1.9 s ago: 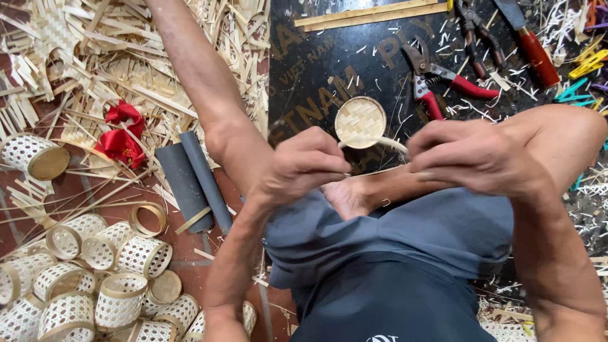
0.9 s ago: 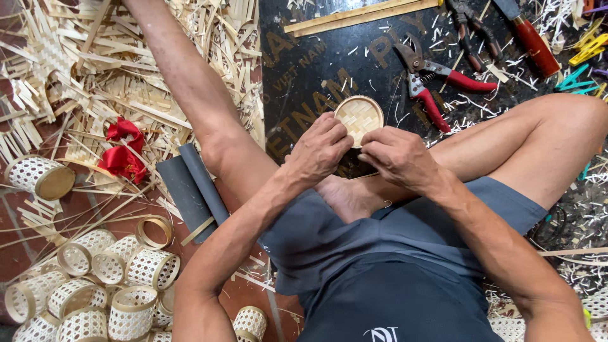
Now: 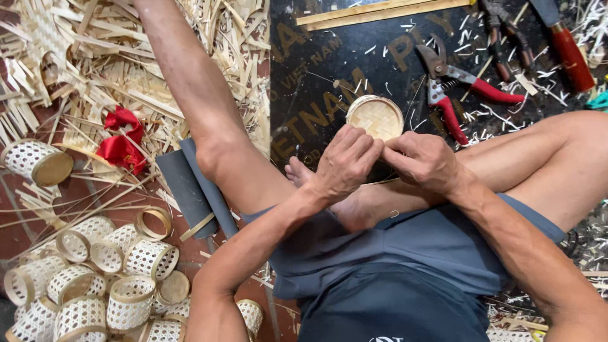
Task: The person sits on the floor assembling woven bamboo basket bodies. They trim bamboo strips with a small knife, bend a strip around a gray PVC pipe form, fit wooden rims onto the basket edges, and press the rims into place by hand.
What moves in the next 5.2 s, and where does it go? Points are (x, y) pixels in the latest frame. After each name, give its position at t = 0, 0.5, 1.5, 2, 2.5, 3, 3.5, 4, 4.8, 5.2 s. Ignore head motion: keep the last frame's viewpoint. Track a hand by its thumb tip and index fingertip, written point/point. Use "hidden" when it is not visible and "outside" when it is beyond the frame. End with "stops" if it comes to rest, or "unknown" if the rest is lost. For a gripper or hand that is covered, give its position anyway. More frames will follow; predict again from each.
left hand: (374, 155)/(379, 141) (358, 156)/(367, 147) (363, 159)/(369, 152) (366, 160)/(373, 152) (368, 157)/(373, 145) (363, 155)/(375, 147) (361, 157)/(377, 141) (361, 154)/(377, 146) (361, 153)/(377, 147) (362, 153)/(376, 142)
right hand: (394, 159)/(381, 148) (387, 157)/(377, 146) (389, 158)/(383, 152) (377, 161)/(388, 163) (373, 155)/(384, 158) (375, 155)/(381, 153) (377, 149)/(387, 152) (379, 152)/(385, 148) (385, 147)/(389, 139) (383, 143)/(389, 138)

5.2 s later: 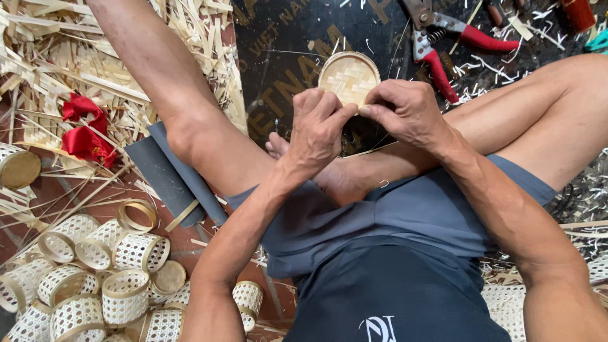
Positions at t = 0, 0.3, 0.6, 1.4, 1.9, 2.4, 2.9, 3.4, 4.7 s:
small woven bamboo basket: (349, 80) (349, 81) (349, 86) (351, 84) (350, 86) (351, 89) (353, 90) (348, 93) (371, 69)
knife with red handle: (577, 13) (577, 13) (577, 13) (577, 13) (577, 13) (577, 13) (577, 13) (577, 13) (417, 48)
left hand: (342, 120)/(355, 106) (342, 119)/(357, 110) (343, 121)/(358, 114) (334, 115)/(342, 99) (335, 138)/(347, 117) (341, 133)/(351, 118) (342, 121)/(314, 78) (348, 123)/(314, 81) (386, 95)/(345, 40)
right hand: (364, 108)/(371, 102) (364, 108)/(370, 105) (363, 112)/(367, 109) (365, 118)/(364, 111) (364, 122)/(367, 116) (364, 123)/(369, 119) (378, 111)/(391, 90) (367, 109)/(374, 81) (424, 82)/(437, 40)

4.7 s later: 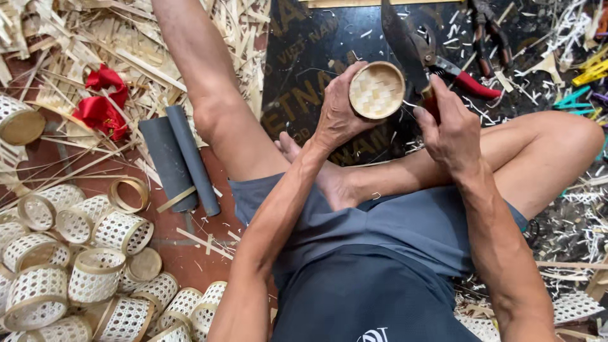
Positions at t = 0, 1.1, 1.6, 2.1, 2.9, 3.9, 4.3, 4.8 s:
small woven bamboo basket: (376, 91) (383, 101) (382, 115) (382, 116) (368, 113) (365, 120) (362, 131) (362, 124)
knife with red handle: (418, 76) (483, 53) (479, 72) stops
wide gray PVC pipe: (168, 165) (168, 165) (168, 165) (168, 165) (168, 165) (168, 165) (168, 165) (165, 152)
left hand: (385, 116)/(359, 63) (352, 111)/(348, 78) (378, 92)/(373, 88) (377, 92)/(374, 90) (341, 135)/(345, 97) (345, 120)/(344, 111) (348, 131)/(344, 120) (185, 158)/(153, 148)
right hand: (418, 109)/(433, 76) (478, 71)/(493, 65) (382, 94)/(386, 83) (382, 94)/(388, 87) (395, 116)/(390, 103) (388, 108)/(388, 107) (388, 126)/(389, 123) (423, 108)/(420, 109)

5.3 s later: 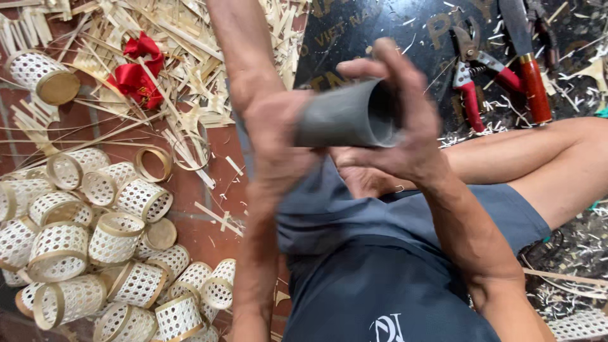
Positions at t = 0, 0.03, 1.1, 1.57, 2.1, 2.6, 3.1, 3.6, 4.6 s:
wide gray PVC pipe: (342, 116) (363, 112) (435, 165) (436, 172) (433, 165) (440, 165) (436, 162) (423, 175) (436, 184)
left hand: (322, 133)/(299, 94) (334, 138)/(313, 96) (389, 180)/(414, 124) (388, 181)/(415, 126) (388, 179)/(414, 125) (391, 178)/(415, 123) (397, 165)/(394, 121) (400, 130)/(410, 118) (397, 143)/(395, 123)
right hand: (358, 163)/(399, 60) (369, 162)/(421, 55) (417, 191)/(443, 140) (413, 189)/(436, 145) (410, 180)/(444, 139) (416, 180)/(437, 139) (414, 173)/(443, 133) (396, 193)/(431, 152) (413, 197)/(447, 161)

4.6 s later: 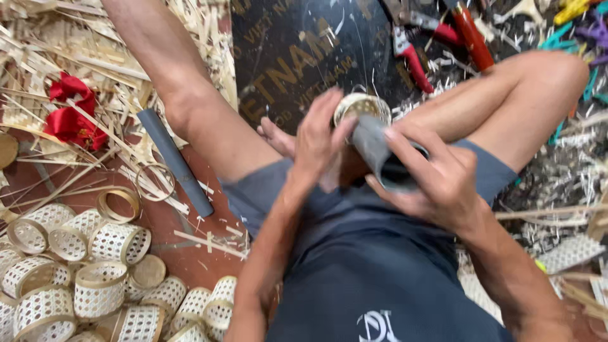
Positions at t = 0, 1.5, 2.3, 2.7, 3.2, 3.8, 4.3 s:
small woven bamboo basket: (362, 113) (370, 112) (369, 121) (366, 122) (331, 113) (334, 113) (346, 116)
wide gray PVC pipe: (385, 152) (394, 141) (387, 140) (387, 136) (372, 5) (336, 6) (336, 6)
left hand: (350, 117)/(343, 98) (362, 117)/(360, 96) (360, 107)/(366, 98) (356, 105)/(367, 92) (320, 95)/(319, 82) (319, 116)/(308, 99) (325, 101)/(322, 102)
right hand: (371, 170)/(390, 127) (377, 158)/(396, 114) (372, 164)/(382, 125) (374, 154)/(391, 109) (404, 33)/outside (355, 39)/(354, 29) (351, 96)/(354, 90)

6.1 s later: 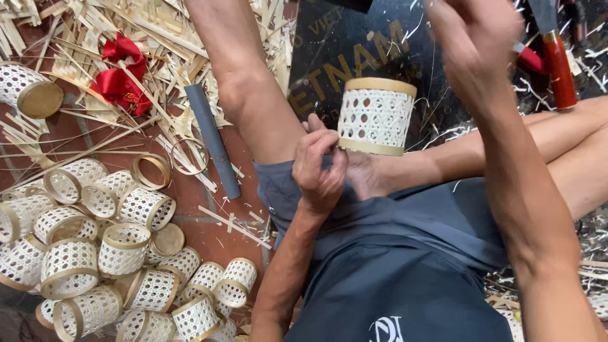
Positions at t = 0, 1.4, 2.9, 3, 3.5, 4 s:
small woven bamboo basket: (376, 117) (393, 125) (396, 144) stops
left hand: (338, 145)/(336, 136) (372, 145)/(362, 126) (392, 112)/(391, 108) (391, 113)/(391, 109) (390, 115)/(394, 107) (392, 115)/(396, 110)
right hand: (451, 47)/(457, 39) (414, 141)/(421, 127) (409, 120)/(417, 125) stops

